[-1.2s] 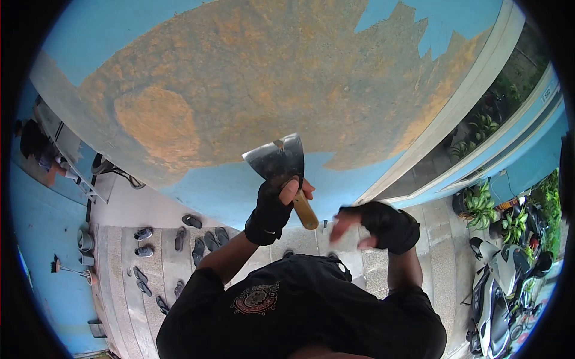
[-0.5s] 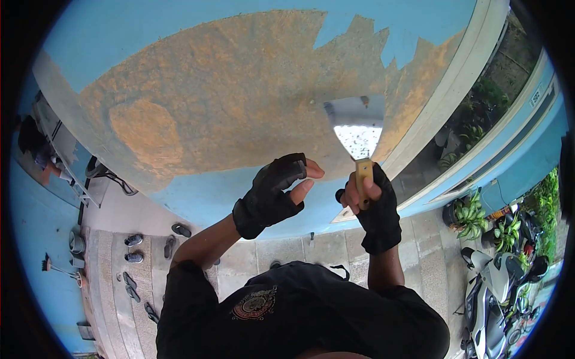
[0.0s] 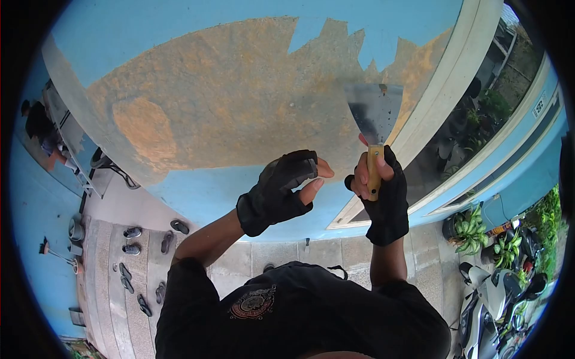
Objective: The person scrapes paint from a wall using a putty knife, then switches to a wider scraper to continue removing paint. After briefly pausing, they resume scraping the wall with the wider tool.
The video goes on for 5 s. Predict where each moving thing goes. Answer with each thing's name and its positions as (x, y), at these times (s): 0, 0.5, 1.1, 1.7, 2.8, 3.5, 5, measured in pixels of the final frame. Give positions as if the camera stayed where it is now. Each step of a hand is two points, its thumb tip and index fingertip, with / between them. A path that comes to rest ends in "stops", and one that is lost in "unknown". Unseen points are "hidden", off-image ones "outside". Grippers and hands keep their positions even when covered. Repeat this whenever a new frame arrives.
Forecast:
wide metal scraper with wooden handle: (376, 132) (395, 140) (387, 146) (383, 138) (393, 112) (395, 106) (393, 99)
left hand: (318, 182)/(327, 176) (344, 186)/(353, 182) (344, 194)/(352, 190) (361, 137)/(377, 142) (393, 85)/(411, 110) (392, 79)/(413, 104) (391, 72)/(409, 97)
right hand: (382, 154)/(364, 138) (403, 161)/(377, 146) (391, 168)/(368, 162) (380, 162)/(364, 155) (390, 141)/(384, 156) (391, 136)/(386, 154) (390, 130)/(385, 143)

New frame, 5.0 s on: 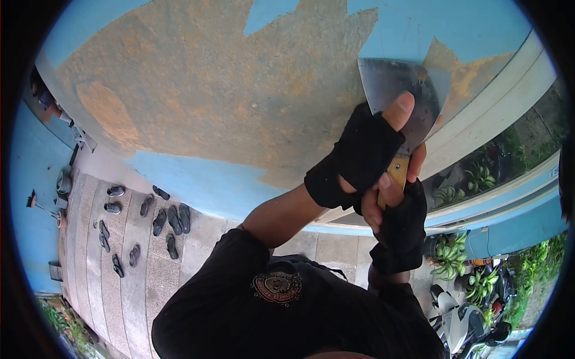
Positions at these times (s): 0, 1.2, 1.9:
wide metal scraper with wooden handle: (402, 128) (405, 140) (405, 130)
left hand: (409, 90)/(426, 131) (414, 101)/(430, 136) (414, 96)/(431, 130)
right hand: (384, 171)/(373, 182) (386, 177)/(375, 198) (389, 172)/(378, 193)

